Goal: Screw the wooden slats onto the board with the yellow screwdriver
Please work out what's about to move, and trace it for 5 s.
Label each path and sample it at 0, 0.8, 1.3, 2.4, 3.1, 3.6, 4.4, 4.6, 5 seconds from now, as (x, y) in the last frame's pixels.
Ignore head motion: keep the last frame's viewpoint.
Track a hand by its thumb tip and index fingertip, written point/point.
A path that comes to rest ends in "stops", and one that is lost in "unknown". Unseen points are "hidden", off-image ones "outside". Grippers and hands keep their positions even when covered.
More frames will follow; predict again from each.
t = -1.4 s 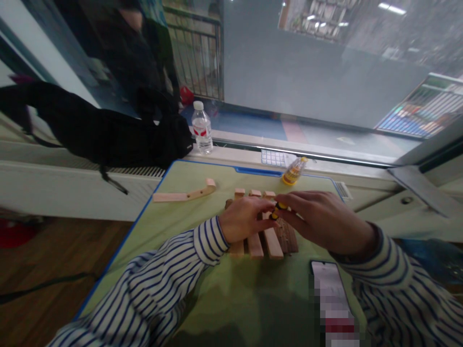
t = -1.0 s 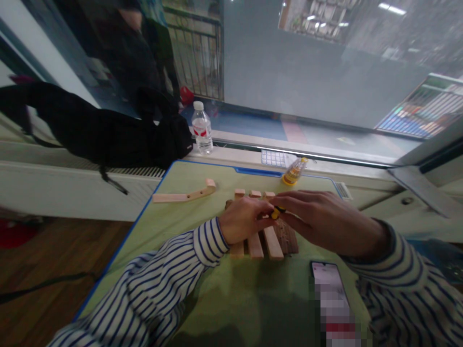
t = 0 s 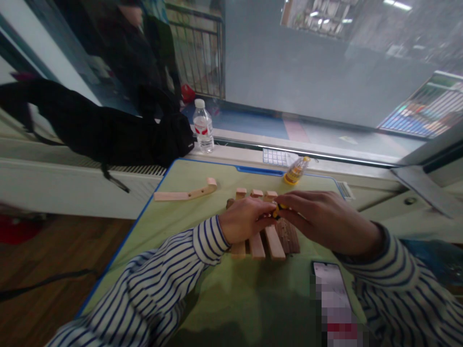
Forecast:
right hand: (282, 214)/(278, 210) (286, 213)/(273, 210) (285, 213)/(273, 207) (283, 218)/(264, 206) (284, 219)/(273, 209) stops

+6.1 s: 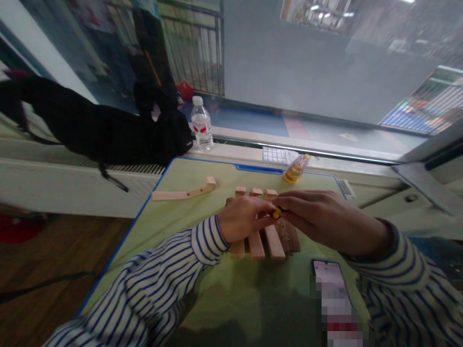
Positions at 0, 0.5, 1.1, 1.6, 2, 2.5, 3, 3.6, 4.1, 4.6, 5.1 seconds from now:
yellow and black screwdriver: (277, 213) (277, 212) (278, 212) (282, 213) (286, 213) (288, 214) (287, 213) (287, 213) (282, 214) (281, 212) (283, 210)
left hand: (277, 221)/(277, 218) (276, 221)/(277, 219) (277, 222)/(280, 220) (279, 223)/(284, 218) (285, 224)/(283, 220) (285, 224)/(283, 221) (285, 225)/(282, 222) (286, 224)/(282, 222) (281, 224)/(281, 219) (281, 221)/(281, 214) (281, 219)/(283, 218)
right hand: (286, 218)/(271, 207) (285, 217)/(275, 207) (283, 216)/(277, 207) (297, 226)/(288, 198) (318, 243)/(308, 219) (330, 269)/(320, 242) (331, 274)/(320, 246) (323, 234)/(314, 212) (290, 220)/(279, 209) (289, 219)/(278, 213) (286, 219)/(278, 205)

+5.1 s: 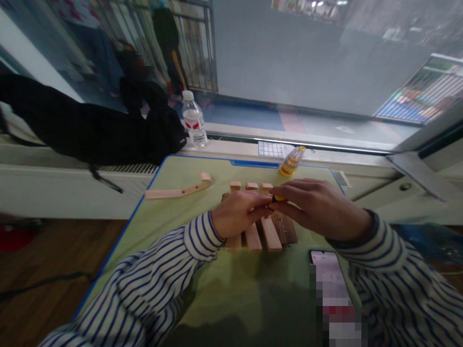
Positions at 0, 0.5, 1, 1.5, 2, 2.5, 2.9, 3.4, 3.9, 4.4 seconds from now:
right hand: (276, 209)/(268, 197) (272, 212)/(260, 192) (277, 207)/(267, 198) (274, 205)/(270, 197) (278, 209)/(257, 200) (279, 208)/(269, 201) (278, 207)/(271, 202) (275, 210)/(258, 194) (274, 209)/(267, 203) (274, 208)/(270, 202)

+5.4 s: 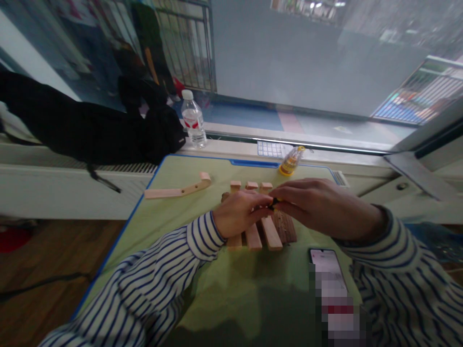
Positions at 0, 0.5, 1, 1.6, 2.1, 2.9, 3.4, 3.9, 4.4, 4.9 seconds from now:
right hand: (279, 208)/(273, 205) (276, 206)/(274, 202) (278, 210)/(265, 201) (279, 207)/(274, 202) (280, 206)/(273, 201) (279, 207)/(269, 203) (281, 206)/(277, 202) (278, 210)/(270, 203) (280, 208)/(269, 202) (277, 208)/(274, 202)

